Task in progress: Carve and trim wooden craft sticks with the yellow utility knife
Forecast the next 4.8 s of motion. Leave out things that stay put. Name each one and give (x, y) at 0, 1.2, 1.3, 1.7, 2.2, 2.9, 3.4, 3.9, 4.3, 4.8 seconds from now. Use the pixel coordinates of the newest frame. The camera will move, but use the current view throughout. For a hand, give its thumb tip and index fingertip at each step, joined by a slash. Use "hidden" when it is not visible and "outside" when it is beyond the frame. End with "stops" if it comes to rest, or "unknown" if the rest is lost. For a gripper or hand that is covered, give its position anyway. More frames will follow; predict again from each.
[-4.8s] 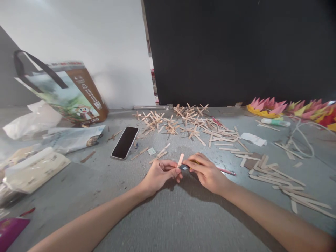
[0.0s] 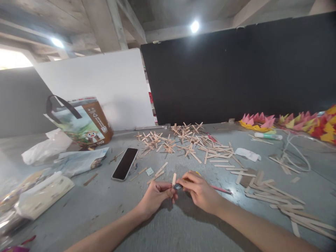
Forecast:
wooden craft stick: (174, 181) (174, 179) (176, 178) (180, 175) (180, 176) (180, 176) (180, 176) (179, 174) (180, 176) (180, 177)
yellow utility knife: (181, 186) (181, 183) (182, 181) (185, 179) (187, 179) (187, 180) (187, 180) (186, 178) (186, 180) (187, 181)
left hand: (178, 190)/(177, 200) (179, 188)/(178, 199) (181, 185)/(179, 196) (186, 182)/(185, 190) (183, 184)/(184, 193) (183, 184)/(185, 195) (182, 184)/(184, 195) (182, 183)/(183, 193) (185, 185)/(185, 197) (186, 186)/(185, 199)
right hand: (188, 187)/(175, 186) (189, 184)/(177, 184) (190, 182)/(179, 181) (194, 178)/(183, 178) (194, 179)/(182, 178) (194, 179)/(182, 180) (194, 179)/(182, 180) (196, 179)/(181, 178) (193, 180)/(181, 180) (194, 181)/(182, 182)

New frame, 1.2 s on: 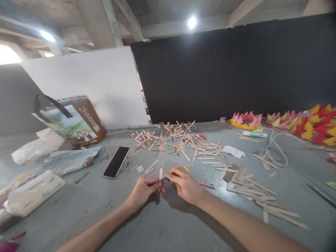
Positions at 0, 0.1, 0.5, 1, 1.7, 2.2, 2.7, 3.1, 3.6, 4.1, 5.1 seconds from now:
wooden craft stick: (161, 176) (162, 175) (166, 171) stops
yellow utility knife: (167, 179) (169, 177) (172, 175) stops
left hand: (164, 183)/(163, 193) (166, 180)/(165, 191) (171, 178)/(171, 185) (168, 180)/(170, 188) (169, 180)/(170, 190) (168, 180)/(169, 190) (168, 179)/(170, 188) (170, 181)/(170, 191) stops
right hand: (175, 180)/(164, 180) (177, 178)/(166, 178) (181, 174)/(170, 174) (181, 175)/(169, 175) (180, 175)/(169, 176) (180, 175)/(169, 176) (182, 175)/(168, 174) (180, 176)/(168, 176) (180, 177)/(168, 178) (181, 176)/(168, 176) (181, 176)/(168, 174)

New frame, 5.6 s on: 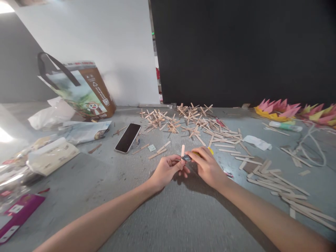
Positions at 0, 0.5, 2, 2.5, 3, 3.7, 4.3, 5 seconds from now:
left hand: (186, 161)/(187, 166) (183, 157)/(183, 163) (185, 162)/(185, 176) (186, 163)/(186, 176) (185, 163)/(186, 176) (186, 163)/(187, 177) (187, 164)/(186, 179) (186, 164)/(185, 179)

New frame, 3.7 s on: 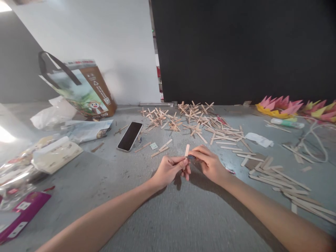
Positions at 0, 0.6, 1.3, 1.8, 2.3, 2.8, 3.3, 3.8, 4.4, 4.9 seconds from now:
wooden craft stick: (187, 153) (186, 152) (185, 152) (186, 152) (185, 152) (187, 153) (188, 154) (176, 147) (181, 150) (173, 148)
yellow utility knife: (193, 157) (192, 157) (191, 158) (192, 157) (192, 157) (192, 158) (194, 158) (195, 166) (193, 155) (189, 154)
left hand: (188, 160)/(189, 174) (189, 161)/(188, 176) (189, 161)/(187, 176) (187, 159)/(188, 174) (187, 159)/(187, 174) (190, 162)/(188, 176) (188, 161)/(188, 173) (179, 150)/(180, 158) (185, 156)/(182, 158) (177, 149)/(174, 154)
right hand: (199, 157)/(187, 157) (198, 158)/(186, 156) (197, 158)/(185, 156) (199, 158)/(186, 156) (197, 157)/(186, 156) (198, 158)/(186, 157) (201, 159)/(190, 158) (199, 162)/(190, 166) (196, 157)/(188, 154) (191, 159)/(185, 153)

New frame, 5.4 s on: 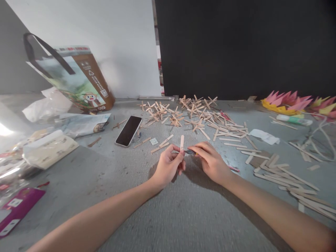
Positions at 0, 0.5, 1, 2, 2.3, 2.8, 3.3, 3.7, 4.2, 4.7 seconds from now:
wooden craft stick: (182, 145) (186, 146) (187, 147) stops
left hand: (186, 150)/(181, 155) (187, 152)/(184, 156) (188, 152)/(187, 156) (186, 153)/(188, 159) (187, 152)/(186, 156) (188, 152)/(185, 158) (187, 152)/(185, 158) stops

